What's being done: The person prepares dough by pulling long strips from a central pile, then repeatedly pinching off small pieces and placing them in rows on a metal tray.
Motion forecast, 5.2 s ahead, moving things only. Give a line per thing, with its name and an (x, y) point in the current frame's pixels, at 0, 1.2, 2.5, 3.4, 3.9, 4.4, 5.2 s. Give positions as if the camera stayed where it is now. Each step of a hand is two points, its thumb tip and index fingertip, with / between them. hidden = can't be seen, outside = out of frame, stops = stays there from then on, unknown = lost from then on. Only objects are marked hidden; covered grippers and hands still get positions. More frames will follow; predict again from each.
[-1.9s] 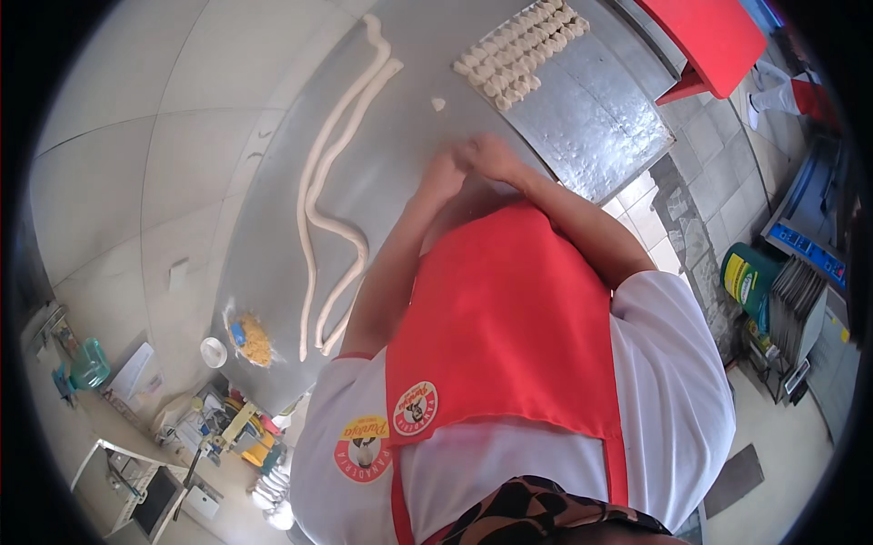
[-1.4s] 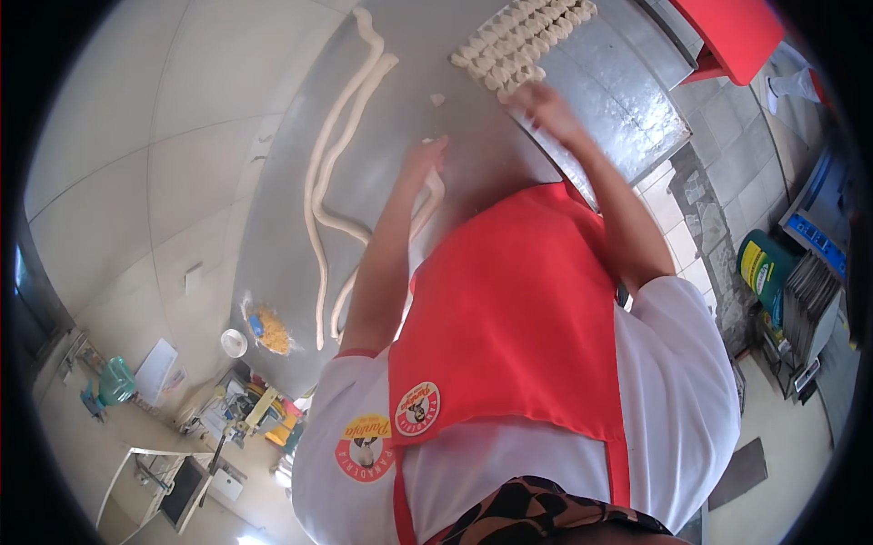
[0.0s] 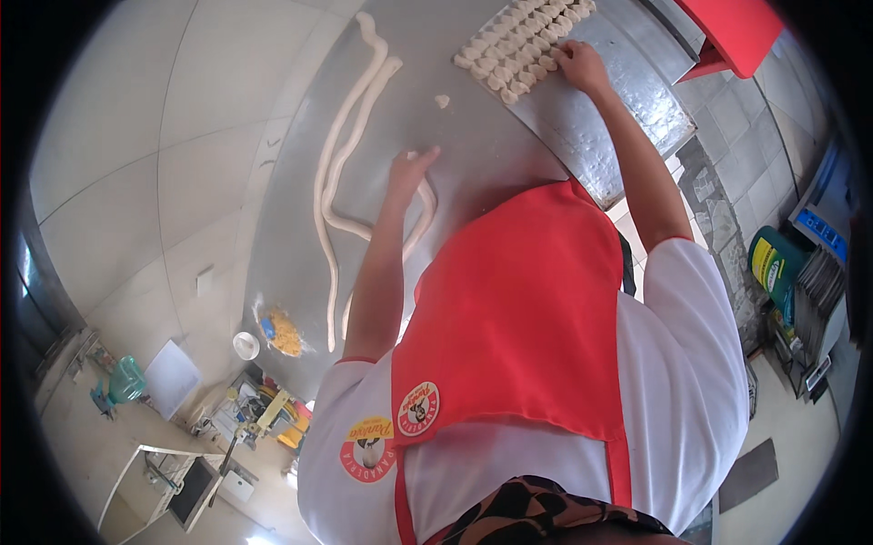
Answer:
long dough strip: (426, 218) (425, 224) (421, 230) (451, 198) (418, 233) (362, 335) (431, 213)
left hand: (437, 153)/(427, 160) (441, 160)/(428, 167) (431, 166)/(421, 172) (454, 163)/(454, 177) (422, 172)/(413, 181) (448, 193)/(440, 174) (449, 141)/(438, 143)
right hand: (559, 52)/(564, 47) (571, 45)/(573, 44) (580, 36)/(583, 36) (444, 161)/(452, 159) (576, 29)/(584, 29) (429, 183)/(441, 181) (592, 21)/(599, 22)

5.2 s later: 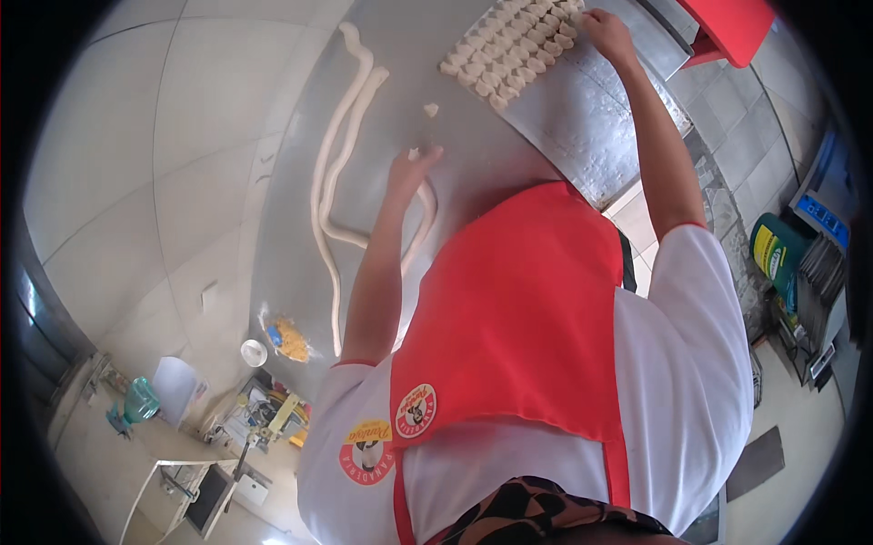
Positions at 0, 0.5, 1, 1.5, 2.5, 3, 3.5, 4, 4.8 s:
long dough strip: (426, 222) (365, 345) (424, 229) (412, 242) (415, 247) (416, 242) (370, 339) (442, 181) (416, 199)
small dough piece: hidden hidden hidden hidden hidden hidden hidden (472, 189) (497, 136)
left hand: (439, 150)/(428, 151) (456, 179)/(446, 151) (430, 168)/(434, 174) (415, 184)/(402, 180) (399, 181)/(400, 192) (414, 200)/(398, 188) (431, 189)/(426, 180) (439, 136)/(442, 149) (488, 154)/(470, 120)
right hand: (578, 16)/(585, 16) (440, 172)/(453, 169) (447, 165)/(447, 157) (561, 15)/(577, 12) (524, 76)/(514, 74) (512, 44)/(517, 36) (398, 176)/(414, 171) (475, 171)/(474, 169) (479, 146)/(490, 143)

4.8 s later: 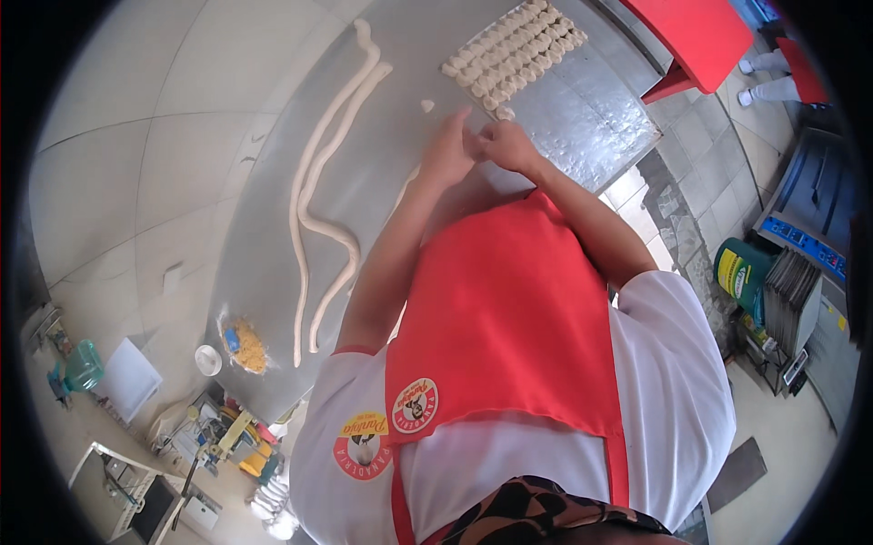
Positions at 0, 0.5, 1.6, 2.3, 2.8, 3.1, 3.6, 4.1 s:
long dough strip: (408, 184) (447, 185) hidden (433, 190) (425, 201) (420, 207) (457, 156) hidden
left hand: (482, 149)/(471, 116) (468, 144)/(469, 147) (484, 149)/(479, 149) (457, 148)/(449, 129) (482, 144)/(479, 141) (425, 140)/(422, 154) (460, 161)/(455, 133) (466, 156)/(465, 160)
right hand: (476, 140)/(484, 141) (466, 143)/(476, 151) (472, 120)/(481, 130) (501, 113)/(512, 116) (467, 116)/(477, 125) (491, 127)/(494, 135) (477, 136)/(489, 141) (452, 139)/(463, 146)

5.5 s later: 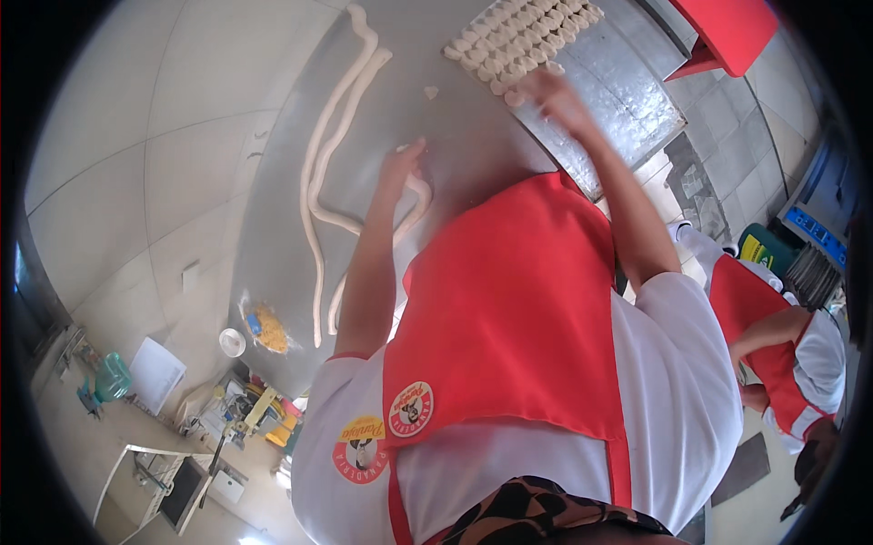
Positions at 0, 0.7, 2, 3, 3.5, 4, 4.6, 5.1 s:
long dough strip: (420, 207) (365, 280) (372, 266) (387, 244) (383, 254) (406, 221) (374, 267) (425, 193)
left hand: (422, 147)/(420, 157) (453, 168)/(450, 152) (452, 162)/(443, 154) (450, 174)/(432, 151) (432, 169)/(434, 173) (414, 169)/(401, 173) (426, 175)/(416, 154) (443, 142)/(444, 145)
right hand: (517, 92)/(518, 91) (435, 157)/(443, 157) (426, 151)/(438, 154) (433, 161)/(448, 157) (434, 164)/(433, 162) (584, 37)/(590, 37) (411, 166)/(425, 167) (470, 124)/(469, 124)

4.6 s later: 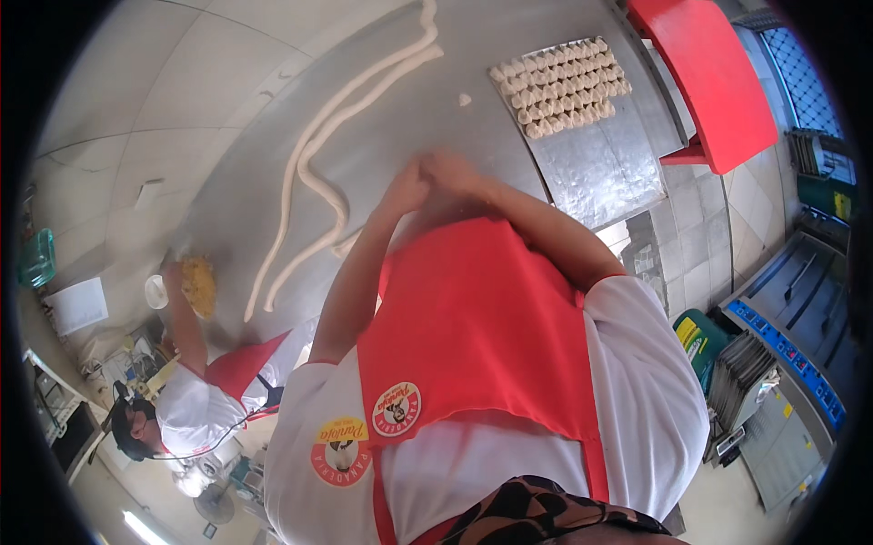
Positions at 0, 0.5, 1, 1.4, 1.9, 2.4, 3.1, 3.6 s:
long dough strip: (348, 244) (422, 190) (419, 190) (416, 192) (413, 194) (399, 201) (409, 203) (415, 195)
left hand: (432, 173)/(430, 151) (457, 150)/(455, 154) (460, 151)/(455, 129) (476, 158)/(475, 147) (439, 132)/(431, 146) (478, 168)/(478, 142) (433, 143)/(428, 151) (437, 158)/(428, 145)
right hand: (422, 159)/(431, 166) (495, 140)/(491, 140) (593, 106)/(597, 108) (469, 138)/(473, 149) (615, 114)/(605, 111) (505, 143)/(501, 147) (545, 130)/(539, 136) (620, 105)/(626, 110)

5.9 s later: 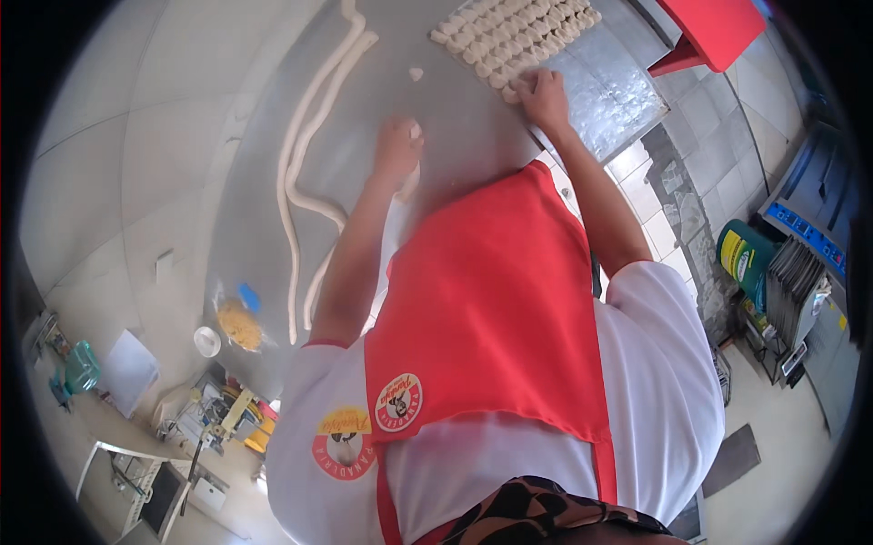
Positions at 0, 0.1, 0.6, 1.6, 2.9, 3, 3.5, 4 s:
long dough strip: (409, 187) (432, 138) hidden hidden hidden (428, 170) (435, 137) hidden
left hand: (426, 141)/(412, 132) (441, 146)/(436, 122) (461, 139)/(455, 141) (478, 137)/(476, 128) (478, 132)/(472, 133) (461, 130)/(452, 138) (455, 142)/(457, 113) (462, 126)/(465, 121)
right hand: (519, 80)/(534, 78) (490, 103)/(504, 102) (448, 116)/(458, 124) (464, 115)/(477, 118) (467, 114)/(480, 120) (473, 113)/(481, 121) (521, 93)/(528, 90) (458, 124)/(463, 120)

